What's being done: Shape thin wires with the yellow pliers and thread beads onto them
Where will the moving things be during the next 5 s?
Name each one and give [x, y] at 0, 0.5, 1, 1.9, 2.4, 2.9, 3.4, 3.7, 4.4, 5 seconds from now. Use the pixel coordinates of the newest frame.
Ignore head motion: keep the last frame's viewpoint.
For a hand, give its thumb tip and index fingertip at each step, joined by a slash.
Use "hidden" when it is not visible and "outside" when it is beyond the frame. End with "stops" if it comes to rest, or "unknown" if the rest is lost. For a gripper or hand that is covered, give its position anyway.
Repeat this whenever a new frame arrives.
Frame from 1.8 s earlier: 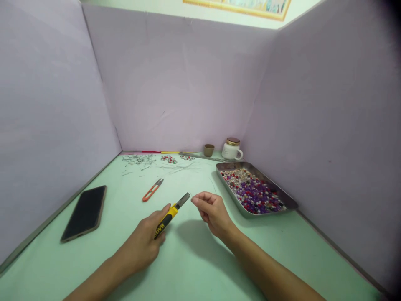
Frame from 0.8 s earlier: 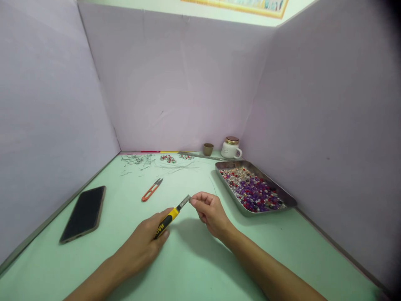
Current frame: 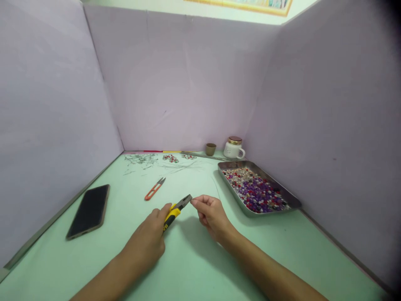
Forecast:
yellow and black pliers: [173, 215] [173, 211] [175, 217] [174, 222] [176, 224] [176, 225] [176, 226] [175, 226] [175, 225] [163, 211]
thin metal wire: [191, 199] [191, 201] [193, 201] [195, 200] [193, 199] [193, 200] [193, 200] [193, 200] [193, 200] [186, 208]
left hand: [155, 231]/[171, 206] [151, 225]/[169, 202] [158, 235]/[169, 213] [159, 251]/[181, 217] [160, 257]/[183, 223] [163, 257]/[173, 236] [166, 252]/[176, 236] [168, 251]/[177, 236] [162, 255]/[176, 235] [154, 224]/[163, 204]
right hand: [192, 201]/[195, 205] [192, 202]/[193, 205] [200, 193]/[201, 198] [197, 200]/[197, 204] [195, 198]/[196, 206] [195, 202]/[196, 206] [195, 203]/[196, 206] [195, 203]/[196, 206] [194, 202]/[196, 206] [194, 201]/[190, 203]

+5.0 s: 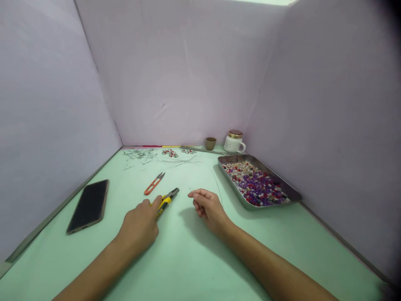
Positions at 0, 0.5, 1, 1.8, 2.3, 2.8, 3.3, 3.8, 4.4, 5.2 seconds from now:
yellow and black pliers: [163, 205] [165, 206] [165, 206] [165, 206] [165, 206] [165, 206] [165, 206] [163, 210] [165, 202] [171, 215]
thin metal wire: [185, 202] [179, 209] [173, 221] [185, 201] [193, 192] [195, 191] [194, 204] stops
thin metal wire: [218, 182] [218, 182] [218, 182] [218, 182] [218, 182] [218, 182] [218, 182] [210, 173] [202, 169] [194, 192]
left hand: [153, 218]/[162, 198] [171, 204]/[172, 207] [175, 212]/[170, 220] [156, 206]/[160, 204] [166, 216]/[172, 213] [170, 213]/[176, 211] [161, 211]/[165, 201] [143, 226]/[156, 219] [156, 218]/[160, 223] [166, 240]/[176, 229]
right hand: [193, 196]/[190, 197] [180, 210]/[182, 214] [173, 229]/[177, 237] [182, 205]/[184, 210] [189, 195]/[188, 198] [202, 190]/[197, 185] [215, 183]/[214, 178] [222, 190]/[218, 188] [203, 186]/[203, 190] [196, 195]/[193, 197]

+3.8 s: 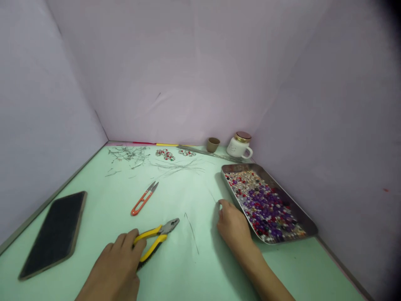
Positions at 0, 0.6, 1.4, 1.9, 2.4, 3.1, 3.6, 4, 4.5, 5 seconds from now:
yellow and black pliers: [154, 238] [154, 251] [162, 273] [163, 268] [163, 268] [164, 262] [158, 295] [165, 256] outside [164, 257]
thin metal wire: [216, 201] [204, 215] [190, 216] [189, 217] [186, 210] [185, 208] [186, 219] [187, 211] [187, 220] [184, 208]
left hand: [125, 269]/[144, 253] [139, 297]/[146, 293] outside/[169, 300] outside/[161, 300] outside/[169, 278] outside/[169, 248] outside outside/[163, 244] outside outside/[164, 245]
right hand: [226, 213]/[220, 207] [206, 219]/[205, 223] [198, 239]/[193, 238] [194, 243]/[192, 243] [189, 252]/[192, 254] [188, 251]/[191, 252] [191, 261]/[195, 259] [188, 253]/[193, 255] [193, 258]/[196, 254] [188, 247]/[192, 248]

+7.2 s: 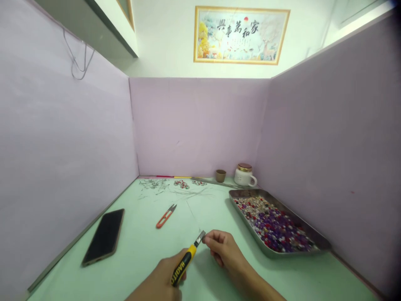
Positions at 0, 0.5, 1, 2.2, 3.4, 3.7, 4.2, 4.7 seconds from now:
yellow and black pliers: [186, 259] [188, 265] [189, 263] [188, 259] [180, 248] [183, 254] [175, 241] [178, 255]
thin metal wire: [198, 226] [207, 233] [210, 233] [207, 235] [198, 225] [206, 224] [194, 223] [204, 223]
left hand: [173, 296]/[184, 281] outside/[196, 278] outside/[198, 271] [173, 288]/[194, 256] [168, 276]/[185, 247] [175, 290]/[191, 263] [161, 266]/[177, 232] [166, 289]/[189, 253]
right hand: [203, 237]/[206, 245] [207, 238]/[209, 244] [213, 235]/[213, 240] [209, 239]/[213, 244] [210, 239]/[212, 245] [211, 234]/[213, 246] stops

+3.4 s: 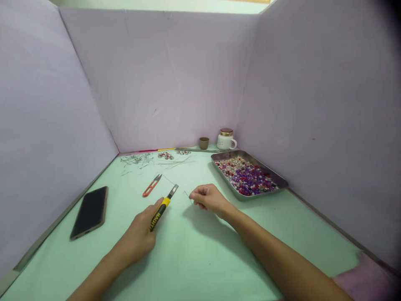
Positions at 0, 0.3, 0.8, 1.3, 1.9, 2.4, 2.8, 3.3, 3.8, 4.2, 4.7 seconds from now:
yellow and black pliers: [162, 208] [162, 213] [158, 204] [157, 214] [157, 200] [152, 208] [158, 199] [157, 214] [164, 221] [169, 220] [170, 216]
thin metal wire: [179, 187] [184, 185] [175, 186] [183, 184] [171, 181] [183, 181] [171, 183] [184, 184] [184, 190] [186, 188] [188, 191]
left hand: [153, 231]/[168, 207] [155, 240]/[170, 218] [147, 225]/[160, 196] [146, 241]/[168, 211] [144, 221]/[157, 191] [144, 232]/[164, 202] [141, 225]/[156, 191] [141, 246]/[168, 208] [158, 250]/[175, 227] [160, 254]/[178, 231] [161, 240]/[178, 216]
right hand: [190, 197]/[192, 200] [190, 192]/[192, 201] [191, 194]/[196, 200] [191, 193]/[194, 201] [192, 191]/[198, 199] [195, 186]/[199, 195] [191, 192]/[198, 199] [190, 190]/[194, 200] [190, 192]/[190, 198] [190, 191]/[193, 198] [190, 193]/[193, 200]

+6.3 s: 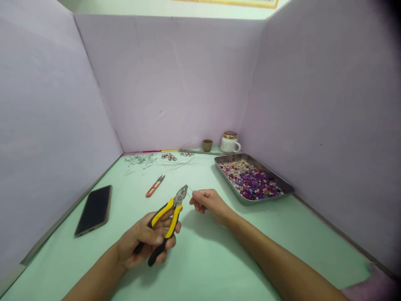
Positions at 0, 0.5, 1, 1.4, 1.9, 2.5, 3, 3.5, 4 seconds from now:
yellow and black pliers: [169, 217] [160, 200] [158, 198] [160, 197] [158, 199] [158, 199] [159, 199] [161, 198] [166, 205]
thin metal wire: [189, 188] [167, 175] [162, 175] [164, 174] [163, 174] [164, 173] [165, 174] [168, 173] [184, 183]
left hand: [163, 243]/[177, 216] [165, 219]/[168, 205] [167, 214]/[167, 201] [166, 214]/[168, 202] [166, 215]/[167, 202] [165, 216]/[168, 202] [166, 215]/[168, 201] [167, 216]/[170, 202] [166, 229]/[174, 212]
right hand: [193, 192]/[192, 205] [207, 182]/[204, 190] [203, 190]/[206, 198] [203, 190]/[204, 198] [202, 190]/[203, 198] stops

